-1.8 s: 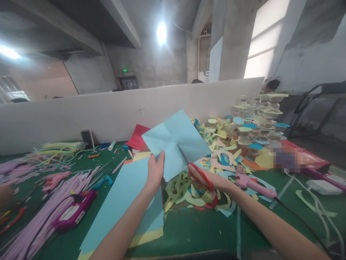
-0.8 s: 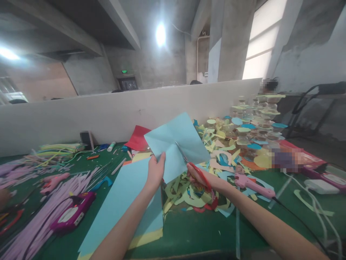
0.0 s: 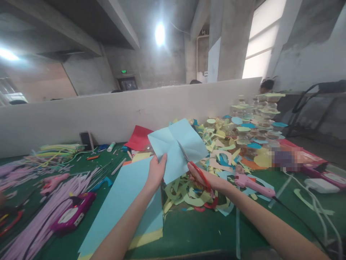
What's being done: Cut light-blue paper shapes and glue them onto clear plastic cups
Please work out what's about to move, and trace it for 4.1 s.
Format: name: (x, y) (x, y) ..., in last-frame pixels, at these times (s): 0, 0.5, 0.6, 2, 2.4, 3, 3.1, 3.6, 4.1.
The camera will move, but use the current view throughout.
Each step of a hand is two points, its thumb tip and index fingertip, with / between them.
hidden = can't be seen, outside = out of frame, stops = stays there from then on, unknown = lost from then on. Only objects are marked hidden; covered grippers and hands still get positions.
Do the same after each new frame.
light-blue paper sheet: (176, 147) (176, 147) (176, 148) (180, 153) (181, 154) (180, 155) (181, 156) (182, 156) (183, 157)
left hand: (167, 153)/(166, 154) (165, 153)/(165, 153) (166, 153)/(166, 153) (173, 155)/(172, 154) (173, 155)/(172, 154) (174, 157)/(173, 157) (174, 157)/(173, 156) (175, 158)/(175, 157) (176, 158)/(176, 158)
right hand: (185, 169)/(192, 176) (186, 164)/(196, 180) (186, 166)/(195, 180) (188, 168)/(185, 174) (189, 166)/(185, 170) (189, 163)/(182, 164) (187, 165)/(183, 164) (189, 165)/(184, 162) (190, 165)/(185, 162)

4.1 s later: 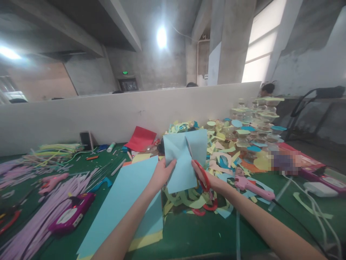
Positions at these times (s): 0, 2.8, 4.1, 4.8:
red and yellow scissors: (198, 169) (201, 163) stops
light-blue paper sheet: (184, 159) (186, 165) (184, 164) (169, 153)
left hand: (177, 159)/(176, 160) (182, 165)/(182, 164) (180, 163)/(181, 163) (168, 156)/(167, 156)
right hand: (190, 166)/(185, 163) (194, 157)/(191, 165) (197, 154)/(199, 170) (195, 156)/(198, 170)

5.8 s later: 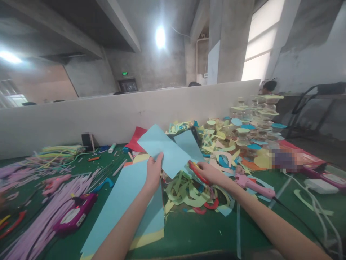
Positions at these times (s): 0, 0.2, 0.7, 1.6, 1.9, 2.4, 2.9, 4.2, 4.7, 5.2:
red and yellow scissors: (198, 172) (198, 178) (207, 188) hidden hidden hidden hidden (198, 167) (197, 169) (197, 170)
light-blue paper sheet: (163, 150) (167, 153) (186, 174) (191, 186) (191, 185) (192, 183) (192, 172) (163, 141) (157, 142) (162, 141)
light-blue paper rectangle: (189, 147) (187, 149) (182, 154) stops
left hand: (163, 153)/(163, 152) (165, 154)/(165, 153) (184, 168)/(184, 169) (183, 162)/(182, 157) (180, 162)/(180, 158) (176, 162)/(173, 151) (179, 168)/(179, 169) (159, 151)/(158, 152) (156, 150)/(154, 153) (162, 151)/(159, 151)
right hand: (191, 166)/(199, 174) (193, 174)/(200, 174) (197, 153)/(190, 161) (189, 166)/(195, 173) (189, 167)/(195, 174) (191, 166)/(194, 173) (197, 156)/(194, 160) (192, 164)/(199, 169) (193, 165)/(195, 170) unknown

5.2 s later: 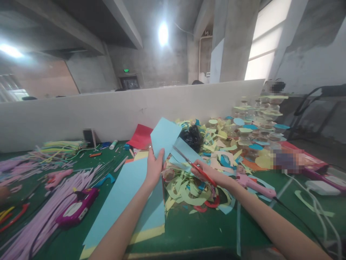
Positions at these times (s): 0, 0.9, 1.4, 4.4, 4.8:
light-blue paper sheet: (164, 139) (174, 140) (174, 140) (183, 152) (182, 151)
left hand: (164, 149)/(161, 148) (169, 151)/(168, 151) (169, 151)/(168, 151) (182, 158)/(181, 159) (182, 159)/(181, 159)

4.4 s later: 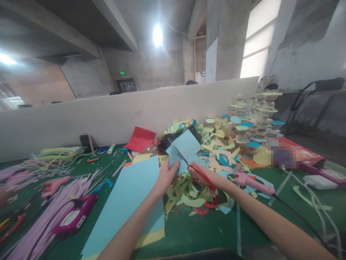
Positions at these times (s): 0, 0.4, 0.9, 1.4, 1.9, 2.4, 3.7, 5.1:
red and yellow scissors: hidden (196, 171) (196, 171) (196, 169) (198, 171) (197, 179) stops
light-blue paper sheet: (181, 153) (180, 152) (179, 153) (177, 155) (176, 159) (174, 158) hidden (176, 154)
light-blue paper square: hidden hidden hidden (190, 146) (195, 159) (195, 159) (197, 151) (193, 165)
left hand: (180, 160)/(179, 161) (180, 161)/(179, 161) (181, 161)/(180, 163) (183, 162)/(181, 164) (186, 167)/(178, 160) (182, 163)/(176, 162) unknown

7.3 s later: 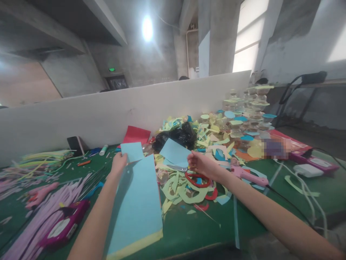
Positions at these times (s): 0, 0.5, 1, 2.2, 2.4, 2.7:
light-blue paper sheet: (132, 152) (132, 151) (129, 151) (132, 157) (133, 157) (137, 156)
left hand: (127, 153)/(128, 154) (126, 156)/(126, 159) (127, 157)/(125, 155) (126, 160)/(122, 157) (126, 157)/(118, 153) (136, 152)/(131, 147)
right hand: (191, 152)/(190, 160) (190, 153)/(190, 161) (190, 154)/(189, 161) (193, 156)/(192, 156) (196, 159)/(195, 152) (197, 158)/(193, 155)

